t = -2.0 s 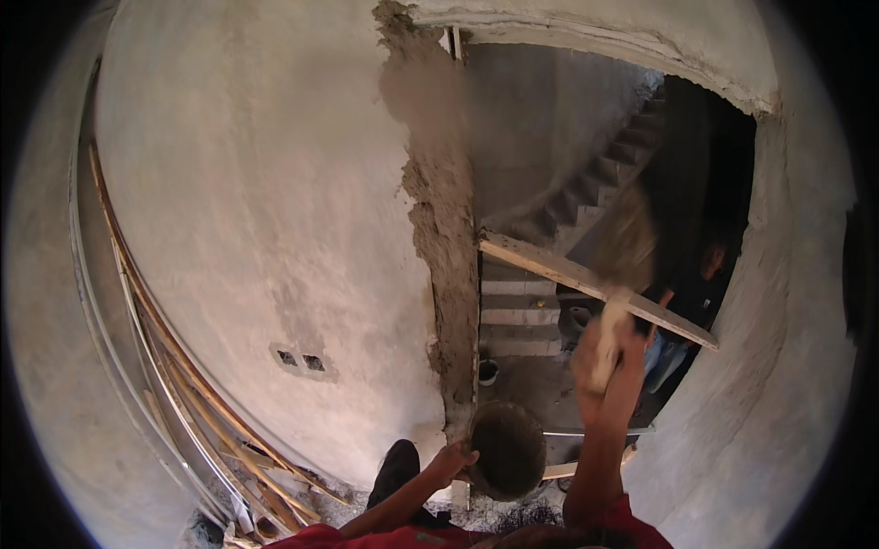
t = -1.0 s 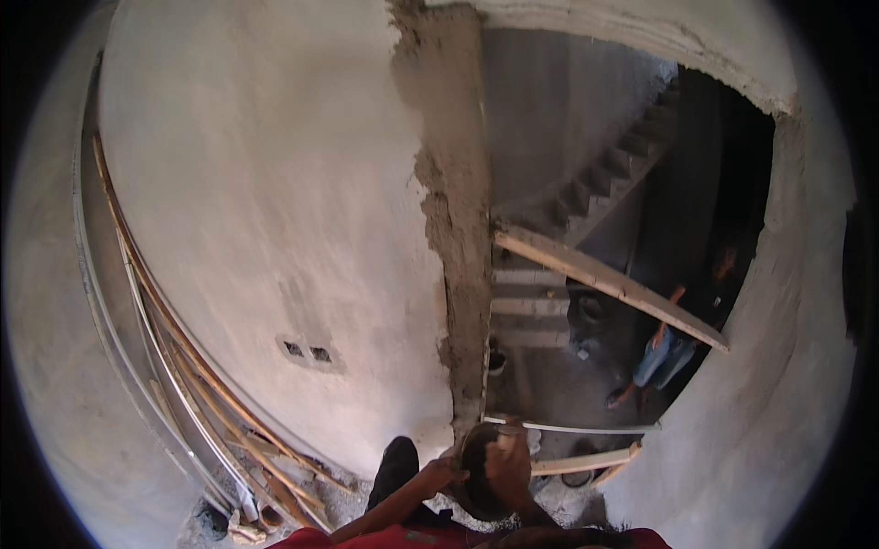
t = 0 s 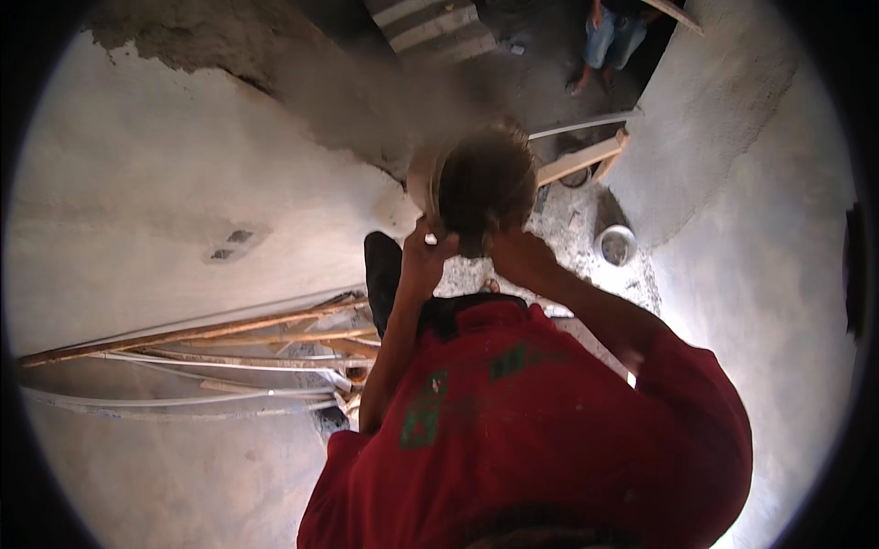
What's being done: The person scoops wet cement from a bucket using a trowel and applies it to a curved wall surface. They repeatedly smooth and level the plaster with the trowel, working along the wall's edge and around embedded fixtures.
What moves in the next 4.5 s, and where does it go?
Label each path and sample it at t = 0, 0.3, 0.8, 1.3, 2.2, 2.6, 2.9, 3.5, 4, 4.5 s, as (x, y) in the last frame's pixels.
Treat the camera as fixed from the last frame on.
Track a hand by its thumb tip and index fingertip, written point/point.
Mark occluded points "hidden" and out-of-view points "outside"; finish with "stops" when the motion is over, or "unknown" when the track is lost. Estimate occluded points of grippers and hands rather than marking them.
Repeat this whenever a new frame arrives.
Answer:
pointed trowel with wooden handle: (490, 224) (525, 205) (471, 224) (466, 98) outside (533, 119) (520, 203) (487, 192) (477, 236) (508, 217)
dark cement bucket: (478, 185) (486, 200) (479, 190) (476, 187) (457, 208) (455, 217) (462, 216) (443, 202) (446, 195) (473, 207)
left hand: (454, 236)/(449, 226) (463, 248)/(453, 244) (446, 245)/(444, 234) (449, 208)/(451, 199) (432, 222)/(432, 220) (434, 241)/(432, 233) (437, 250)/(437, 244) (419, 251)/(419, 244) (430, 242)/(428, 235) (453, 260)/(448, 254)
right hand: (500, 238)/(501, 209) (527, 212)/(533, 204) (490, 234)/(484, 249) (541, 148)/(486, 149) (254, 10)/outside (515, 176)/(513, 167) (523, 218)/(527, 197) (499, 210)/(491, 177) (494, 250)/(479, 212) (516, 230)/(520, 232)

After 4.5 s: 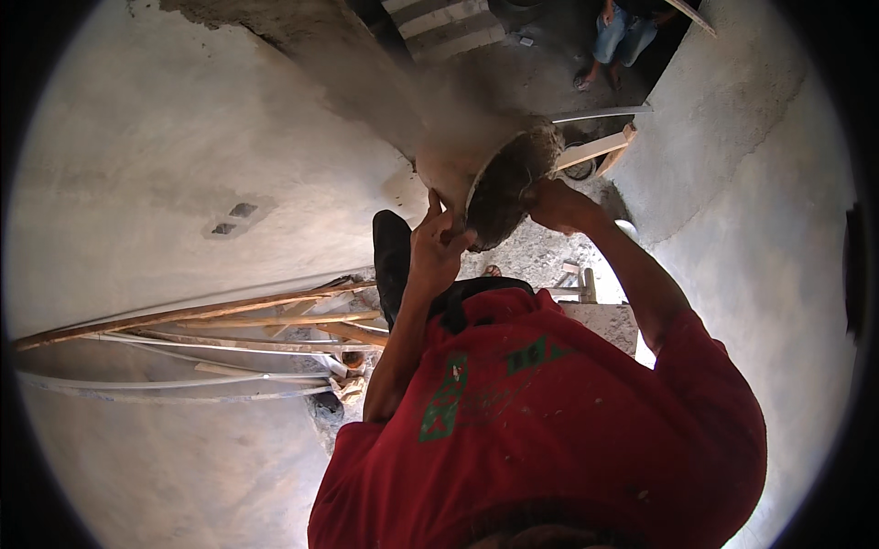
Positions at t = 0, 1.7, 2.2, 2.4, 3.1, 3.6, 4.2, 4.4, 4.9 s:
pointed trowel with wooden handle: (522, 196) hidden (554, 46) (649, 165) (637, 246) (630, 231) outside outside hidden
dark cement bucket: (492, 181) (466, 145) (481, 183) (486, 202) (526, 50) (379, 32) stops
left hand: (468, 234)/(463, 228) (433, 174)/(435, 170) (449, 210)/(448, 200) (455, 227)/(456, 224) (494, 58)/(490, 52) (191, 87)/(174, 88) (117, 95)/(85, 120) (125, 83)/(93, 107) (124, 88)/(94, 110)

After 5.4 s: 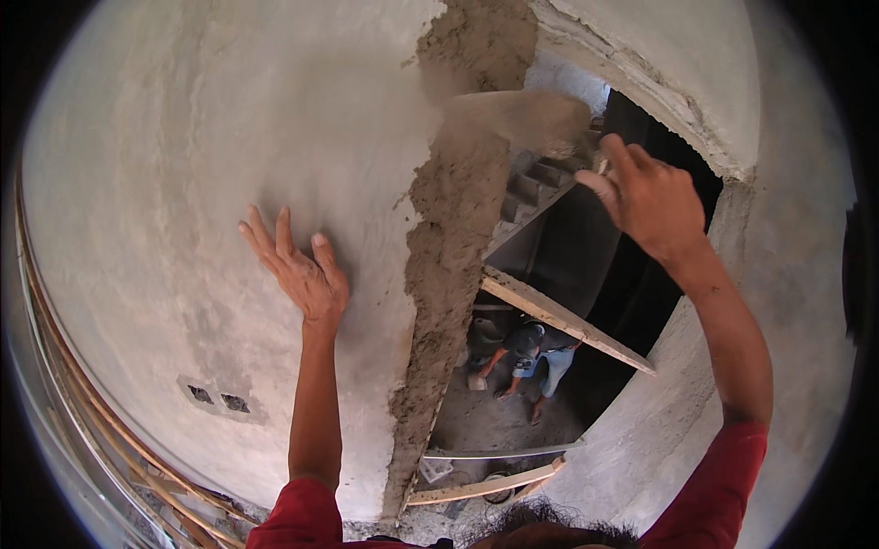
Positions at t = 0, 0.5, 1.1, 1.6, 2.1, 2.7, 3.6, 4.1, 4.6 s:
pointed trowel with wooden handle: (533, 122) (501, 71) (522, 13) outside (533, 48) (503, 23) outside outside (634, 231)
right hand: (585, 180)/(611, 150) (551, 110)/(574, 86) (576, 18)/outside outside (593, 88)/(607, 56) (550, 58)/(573, 36) outside outside (632, 291)/(626, 292)

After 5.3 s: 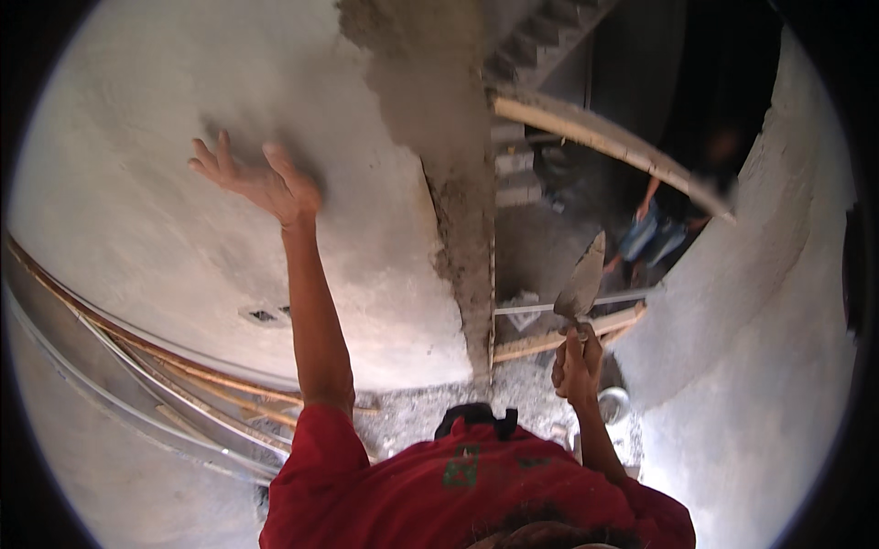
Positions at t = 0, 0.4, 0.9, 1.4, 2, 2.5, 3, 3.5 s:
pointed trowel with wooden handle: (581, 288) (572, 338) (561, 375) (511, 395) (470, 403) (457, 423) (461, 400) (438, 396)
wooden scaffold trestle: hidden (550, 520) (550, 520) (550, 520) (550, 520) (550, 520) (550, 520) (540, 536)
left hand: (274, 140)/(218, 133) (265, 149)/(217, 144) (285, 167)/(226, 149) (396, 307)/(378, 296) (379, 337)/(362, 330) (405, 373)/(411, 360) (442, 408)/(437, 412) (425, 401)/(417, 400)
right hand: (572, 330)/(563, 335) (560, 370)/(551, 380) (538, 385)/(531, 390) (507, 399)/(496, 396) (466, 411)/(457, 407) (458, 421)/(449, 416) (451, 403)/(445, 405) (529, 531)/(529, 544)

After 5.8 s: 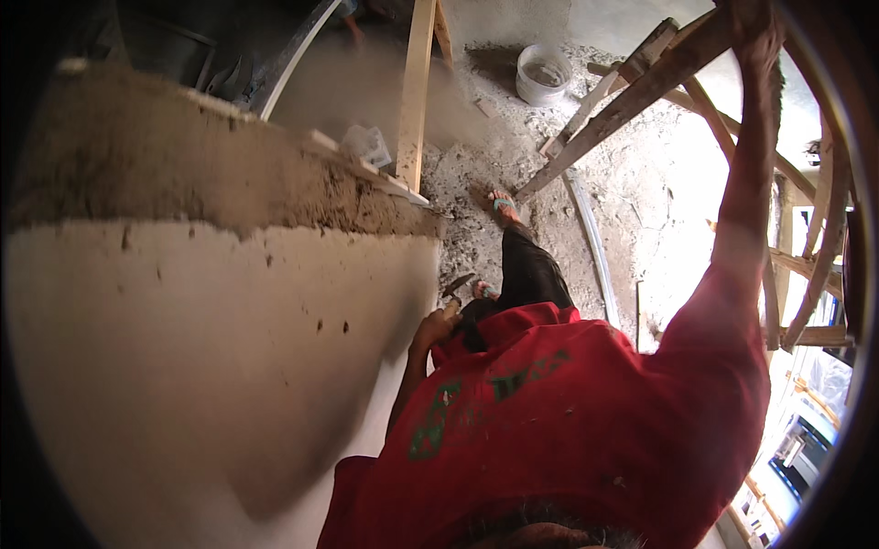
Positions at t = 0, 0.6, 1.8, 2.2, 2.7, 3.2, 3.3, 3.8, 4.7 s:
pointed trowel with wooden handle: (455, 290) hidden hidden hidden (455, 309) (482, 351) (485, 352) (489, 330) (536, 298)
cement bucket with wire handle: (431, 78) (431, 78) (450, 79) (479, 88) (508, 150) (532, 256) (531, 264) (526, 274) (528, 274)
wooden scaffold trestle: (714, 110) (677, 127) stops
left hand: (461, 318)/(450, 319) (452, 241)/(442, 251) (460, 206)/(449, 223) (479, 256)/(466, 270) (473, 328)/(457, 334) (501, 373)/(484, 378) (507, 378)/(487, 384) (502, 356)/(481, 351) (513, 366)/(487, 350)
right hand: (689, 10)/outside (456, 92)/(452, 100) (435, 90)/(432, 79) (470, 90)/(461, 78) (511, 112)/(506, 122) (517, 260)/(517, 260) (513, 273)/(516, 273) (522, 288)/(526, 288) (540, 322)/(542, 312)

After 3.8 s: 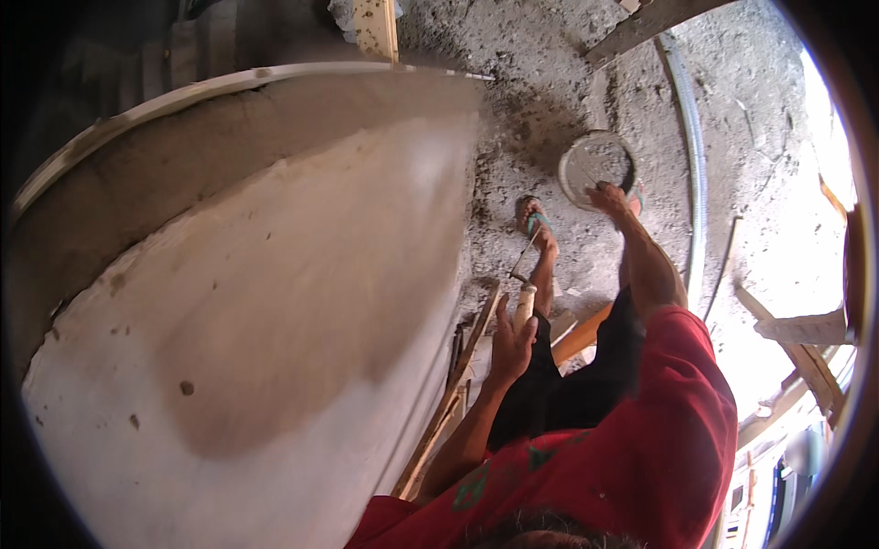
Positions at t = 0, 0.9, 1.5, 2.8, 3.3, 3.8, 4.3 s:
pointed trowel with wooden handle: (525, 266) (608, 212) (613, 214) (489, 134) (476, 151) (459, 115) (420, 153)
left hand: (535, 317)/(508, 294) (554, 314)/(523, 281) (512, 324)/(504, 293) (496, 332)/(493, 312) (509, 326)/(505, 304) (509, 324)/(503, 304) (507, 331)/(497, 307)
right hand: (589, 190)/(595, 188) (606, 248)/(612, 233) (606, 227)/(614, 224) (487, 150)/(492, 142) (496, 173)/(478, 182) (468, 116)/(463, 150) (429, 196)/(442, 192)

